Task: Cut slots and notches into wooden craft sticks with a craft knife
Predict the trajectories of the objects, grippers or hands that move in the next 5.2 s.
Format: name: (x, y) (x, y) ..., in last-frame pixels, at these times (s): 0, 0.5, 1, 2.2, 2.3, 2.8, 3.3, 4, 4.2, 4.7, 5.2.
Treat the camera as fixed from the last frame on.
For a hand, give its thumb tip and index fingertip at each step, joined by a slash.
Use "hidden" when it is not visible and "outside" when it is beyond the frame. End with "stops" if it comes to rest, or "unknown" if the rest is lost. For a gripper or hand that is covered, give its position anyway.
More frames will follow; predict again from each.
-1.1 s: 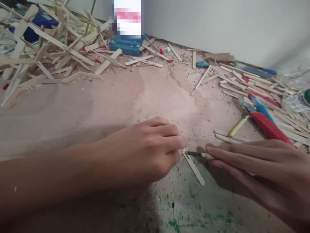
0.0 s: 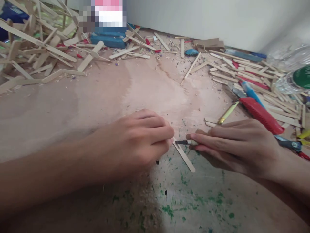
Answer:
slim craft knife: (190, 142) (192, 145) (194, 147) (194, 152) (193, 147) (195, 150) (193, 146) (190, 145) stops
slotted wooden craft stick: (183, 153) (179, 151) (180, 153) (180, 153) (180, 153) (181, 153) (180, 154) (182, 147) (183, 147) (182, 147) (174, 140)
left hand: (165, 142)/(165, 150) (166, 141)/(170, 144) (169, 142)/(174, 141) (170, 139)/(173, 141) (171, 139)/(174, 141) (166, 135)/(173, 141) (164, 135)/(173, 143) (167, 141)/(159, 148) (166, 141)/(158, 149) (165, 141)/(156, 149) (177, 159)/(173, 160)
right hand: (197, 146)/(189, 140) (200, 149)/(190, 144) (202, 149)/(190, 146) (204, 154)/(191, 148) (203, 153)/(191, 146) (204, 153)/(191, 153) (203, 149)/(190, 144) (209, 149)/(184, 142) (206, 147)/(180, 140) (206, 145)/(183, 140) (204, 146)/(187, 143)

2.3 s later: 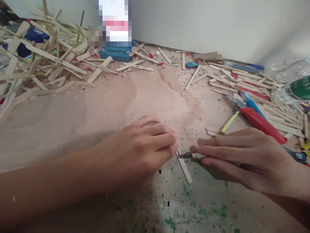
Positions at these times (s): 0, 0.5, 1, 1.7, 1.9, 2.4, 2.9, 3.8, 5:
slim craft knife: (195, 156) (196, 160) (195, 155) (191, 154) (191, 153) (190, 152) (192, 152) (194, 164) (189, 160)
slotted wooden craft stick: (182, 162) (182, 163) (182, 163) (184, 157) (184, 156) (184, 157) (176, 149) (176, 161) (173, 161)
left hand: (173, 149)/(176, 150) (168, 145)/(175, 150) (166, 144)/(175, 152) (169, 150)/(161, 157) (168, 150)/(160, 158) (168, 150)/(158, 158) (179, 168)/(175, 169) (170, 155)/(159, 169) (179, 175)/(181, 140)
right hand: (204, 162)/(193, 155) (206, 163)/(192, 162) (204, 159)/(191, 154) (210, 160)/(186, 151) (207, 157)/(182, 149) (207, 155)/(185, 149) (205, 156)/(188, 152) (209, 167)/(189, 163) (205, 164)/(188, 161)

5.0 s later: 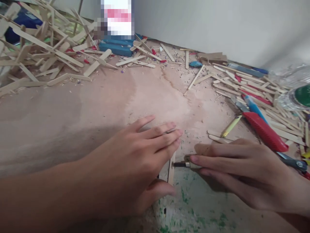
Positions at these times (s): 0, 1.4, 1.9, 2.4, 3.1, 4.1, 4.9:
slim craft knife: (189, 165) hidden hidden (188, 170) hidden (198, 165) (190, 164)

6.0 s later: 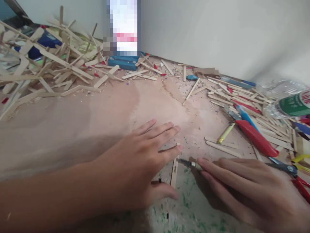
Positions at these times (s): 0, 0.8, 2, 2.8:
slim craft knife: (194, 165) (207, 154) (202, 147) (202, 147)
slotted wooden craft stick: (175, 169) (166, 158) (147, 149) (167, 160)
left hand: (178, 192)/(180, 148) (166, 154)/(183, 147) (141, 143)/(140, 154) (152, 146)/(160, 165)
right hand: (204, 192)/(197, 162) (220, 159)/(207, 148) (216, 154)/(198, 148) (214, 151)/(201, 148)

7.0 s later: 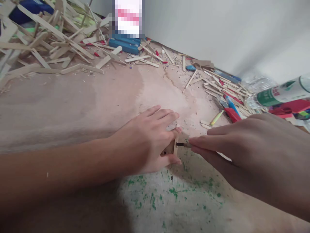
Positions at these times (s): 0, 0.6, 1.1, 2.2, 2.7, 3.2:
slotted wooden craft stick: (176, 143) (177, 143) (178, 142) (184, 142) stops
left hand: (178, 156)/(177, 132) (181, 156)/(176, 131) (182, 158)/(179, 130) (162, 132)/(167, 147) (159, 128)/(166, 147) (157, 134)/(163, 148)
right hand: (200, 148)/(213, 161) (197, 162)/(197, 154) (198, 143)/(187, 150) unknown

